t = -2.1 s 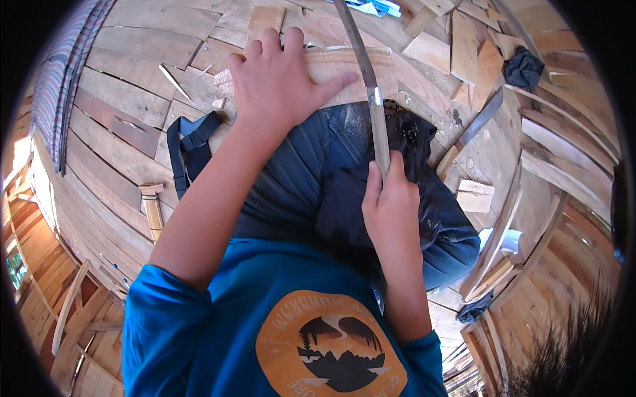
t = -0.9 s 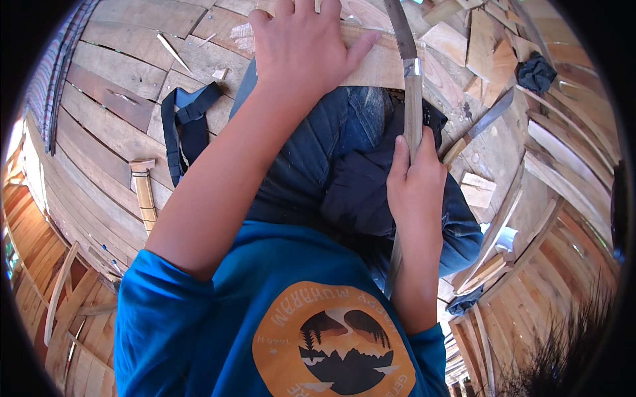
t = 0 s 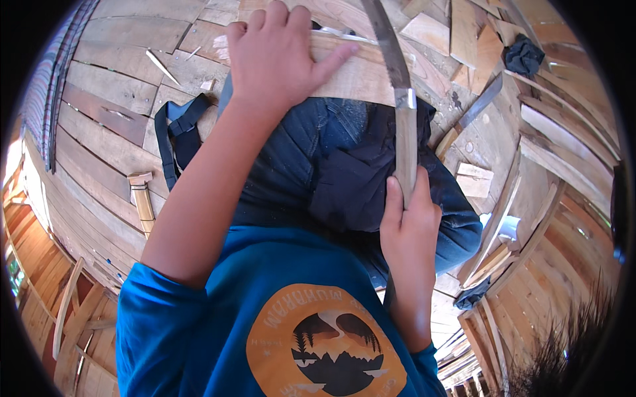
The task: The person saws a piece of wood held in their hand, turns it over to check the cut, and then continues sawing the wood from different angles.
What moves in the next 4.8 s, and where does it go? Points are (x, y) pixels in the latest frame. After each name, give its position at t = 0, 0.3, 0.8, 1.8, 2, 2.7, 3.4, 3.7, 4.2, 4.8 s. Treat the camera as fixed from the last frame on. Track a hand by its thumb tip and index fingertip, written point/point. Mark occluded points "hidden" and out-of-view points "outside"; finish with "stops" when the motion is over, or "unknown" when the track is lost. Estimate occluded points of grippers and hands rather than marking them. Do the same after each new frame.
hand saw with long wooden handle: (404, 97) (421, 68) (428, 136) (392, 92) (426, 160) (466, 152) (424, 161) (404, 78) (401, 71) (425, 91)
short flat wooden board: (320, 66) (315, 57) (303, 67) (312, 73) (300, 81) (309, 76) (308, 74) (304, 71) (305, 67) (292, 66)
left hand: (343, 34)/(289, 19) (350, 33)/(294, 17) (300, 93)/(282, 61) (293, 92)/(292, 83) (286, 96)/(282, 89) (285, 88)/(282, 87) (291, 83)/(289, 80) (286, 81)/(291, 72) (293, 77)/(302, 58) (294, 74)/(297, 49)
right hand: (394, 168)/(401, 161) (401, 156)/(406, 152) (411, 216)/(404, 210) (396, 180)/(401, 181) (410, 233)/(414, 230) (427, 233)/(430, 231) (416, 231)/(421, 230) (401, 159)/(408, 161) (397, 151)/(402, 155) (410, 167)/(412, 167)

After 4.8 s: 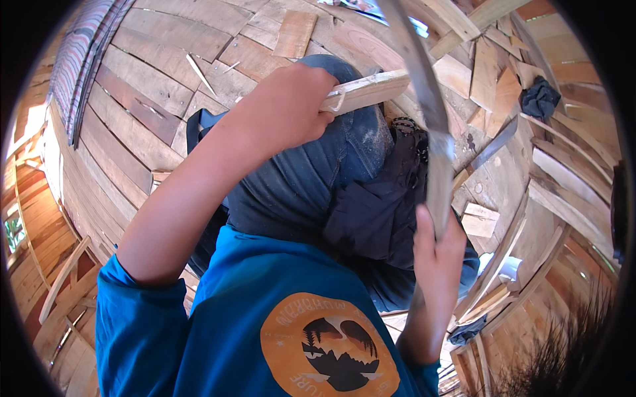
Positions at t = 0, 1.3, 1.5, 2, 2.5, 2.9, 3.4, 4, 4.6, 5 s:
hand saw with long wooden handle: (439, 139) (403, 140) (434, 131) (418, 161) (435, 191) (433, 135) (423, 142) (450, 187) (445, 215) (442, 218)
short flat wooden board: (326, 102) (348, 118) (335, 109) (351, 115) (342, 111) (339, 108) (346, 112) (341, 111) (348, 115) (347, 112)
left hand: (327, 111)/(332, 87) (331, 119)/(344, 101) (326, 118)/(337, 97) (335, 121)/(345, 104) (330, 120)/(339, 98) (330, 119)/(338, 96) (332, 121)/(340, 96) (332, 122)/(338, 101) (329, 120)/(330, 119) (331, 116)/(331, 115)
right hand: (417, 206)/(419, 206) (392, 200)/(397, 205) (412, 208)/(415, 211) (402, 223)/(406, 225) (418, 256)/(416, 259) (422, 199)/(417, 220) (408, 202)/(407, 221) (421, 238)/(407, 232) (430, 267)/(418, 278) (429, 266)/(416, 285)

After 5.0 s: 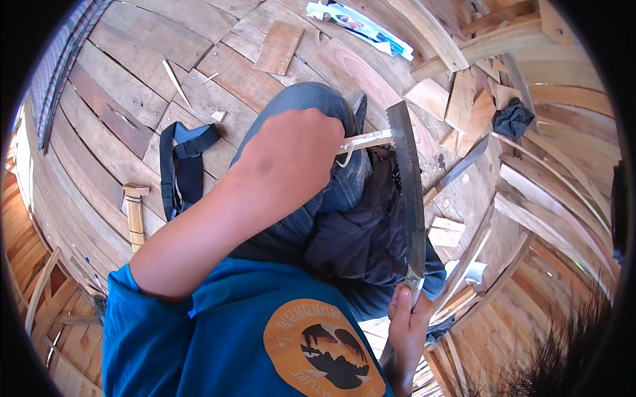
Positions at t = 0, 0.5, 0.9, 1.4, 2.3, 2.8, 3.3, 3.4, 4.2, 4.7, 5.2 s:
hand saw with long wooden handle: (415, 243) (408, 218) (444, 223) (413, 242) (422, 238) (409, 237) (399, 168) (409, 189) (403, 232) (428, 226) (405, 239)
left hand: (318, 150)/(318, 149) (321, 161)/(331, 155) (315, 150)/(320, 140) (321, 150)/(323, 133) (321, 151)/(328, 134) (320, 151)/(325, 129) (320, 152)/(328, 140) (318, 152)/(325, 137) (326, 158)/(332, 139) (323, 151)/(326, 131) (325, 151)/(330, 128)
right hand: (404, 286)/(393, 301) (388, 251)/(385, 272) (402, 262)/(400, 277) (384, 273)/(381, 289) (392, 276)/(395, 282) (382, 264)/(381, 280) (373, 193)/(377, 222) (383, 214)/(384, 241) (379, 256)/(382, 280) (392, 252)/(391, 275) (380, 265)/(380, 286)

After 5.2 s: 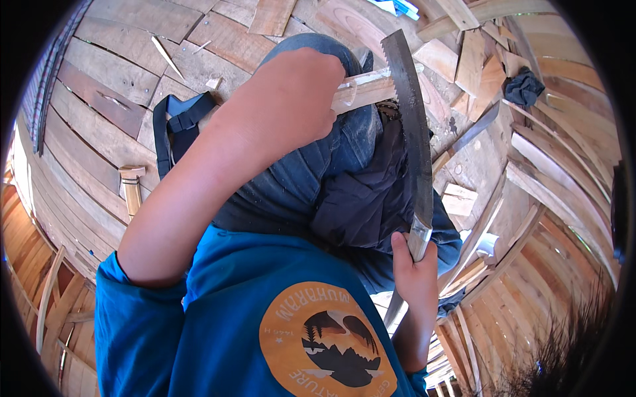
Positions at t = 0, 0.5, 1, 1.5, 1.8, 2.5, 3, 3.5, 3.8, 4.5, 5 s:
hand saw with long wooden handle: (422, 203) (410, 130) (411, 194) (428, 152) (418, 208) (443, 204) (417, 148) (442, 203) (417, 193) (403, 156) (388, 183)
short flat wooden board: (332, 99) (344, 115) (337, 109) (342, 126) (341, 114) (344, 117) (347, 115) (343, 100) (328, 86) (324, 89) (315, 92)
left hand: (330, 105)/(335, 79) (332, 117)/(336, 109) (329, 122)/(333, 103) (334, 126)/(333, 122) (329, 122)/(334, 106) (333, 125)/(332, 108) (332, 128)/(337, 114) (326, 110)/(328, 93) (293, 96)/(315, 67) (329, 86)/(310, 51) (332, 47)/(296, 35)
right hand: (396, 232)/(396, 256) (387, 157)/(391, 187) (396, 222)/(397, 246) (400, 185)/(401, 205) (398, 235)/(401, 248) (411, 232)/(409, 255) (394, 173)/(396, 201) (412, 228)/(416, 228) (401, 235)/(400, 218) (412, 193)/(383, 186) (394, 213)/(377, 230)

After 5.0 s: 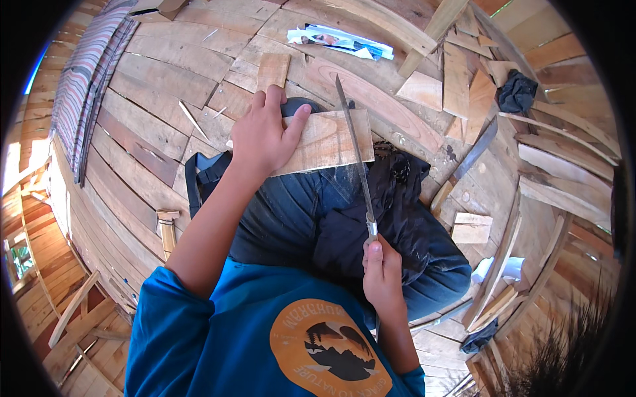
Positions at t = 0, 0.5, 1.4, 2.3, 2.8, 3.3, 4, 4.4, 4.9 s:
hand saw with long wooden handle: (370, 213) (369, 225) (372, 225) (375, 212) (367, 204) (364, 205) (374, 180) (363, 157) (352, 172)
short flat wooden board: (298, 145) (305, 144) (311, 139) (309, 136) (310, 131) (309, 140) (307, 145) (307, 146) (305, 139)
left hand: (303, 106)/(278, 101) (305, 100)/(290, 96) (300, 94)/(294, 93) (290, 90)/(284, 94) (291, 89)/(283, 100) (310, 108)/(304, 109) (316, 96)/(301, 115) (317, 95)/(303, 114) (310, 94)/(297, 111)
right hand: (375, 238)/(367, 258) (367, 247)/(367, 261) (366, 241)/(362, 260) (371, 234)/(366, 250) (364, 225)/(358, 247) (363, 225)/(356, 245) (375, 197)/(367, 227) (362, 172)/(358, 207) (352, 190)/(347, 219)

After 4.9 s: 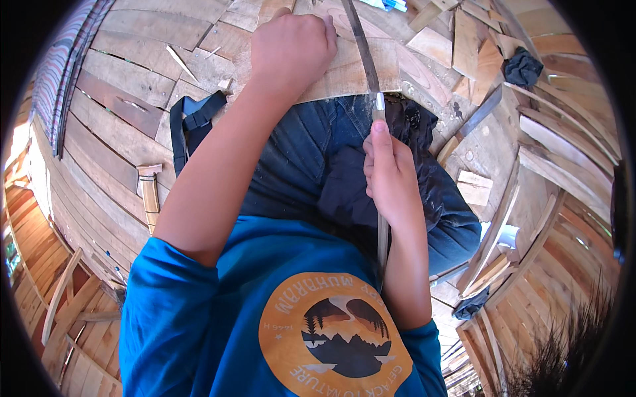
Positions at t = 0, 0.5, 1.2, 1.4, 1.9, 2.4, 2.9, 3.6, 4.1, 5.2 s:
hand saw with long wooden handle: (378, 101) (388, 110) (408, 151) (390, 132) (396, 136) (393, 138) (394, 133) (388, 86) (387, 89) (397, 85)
short flat wooden board: (318, 69) (319, 72) (322, 74) (322, 74) (329, 71) (327, 74) (330, 74) (332, 68) stops
left hand: (330, 22)/(310, 40) (335, 21)/(312, 36) (338, 20)/(319, 37) (337, 22)/(315, 37) (339, 19)/(318, 33) (345, 22)/(323, 35) (348, 21)/(324, 34) (337, 13)/(315, 28) (340, 13)/(318, 29) (343, 18)/(320, 33)
right hand: (379, 119)/(366, 156) (390, 125)/(378, 163) (410, 176)/(393, 209) (388, 151)/(377, 182) (396, 153)/(381, 185) (391, 157)/(375, 188) (391, 148)/(376, 184) (387, 102)/(373, 141) (383, 104)/(367, 140) (395, 98)/(378, 138)

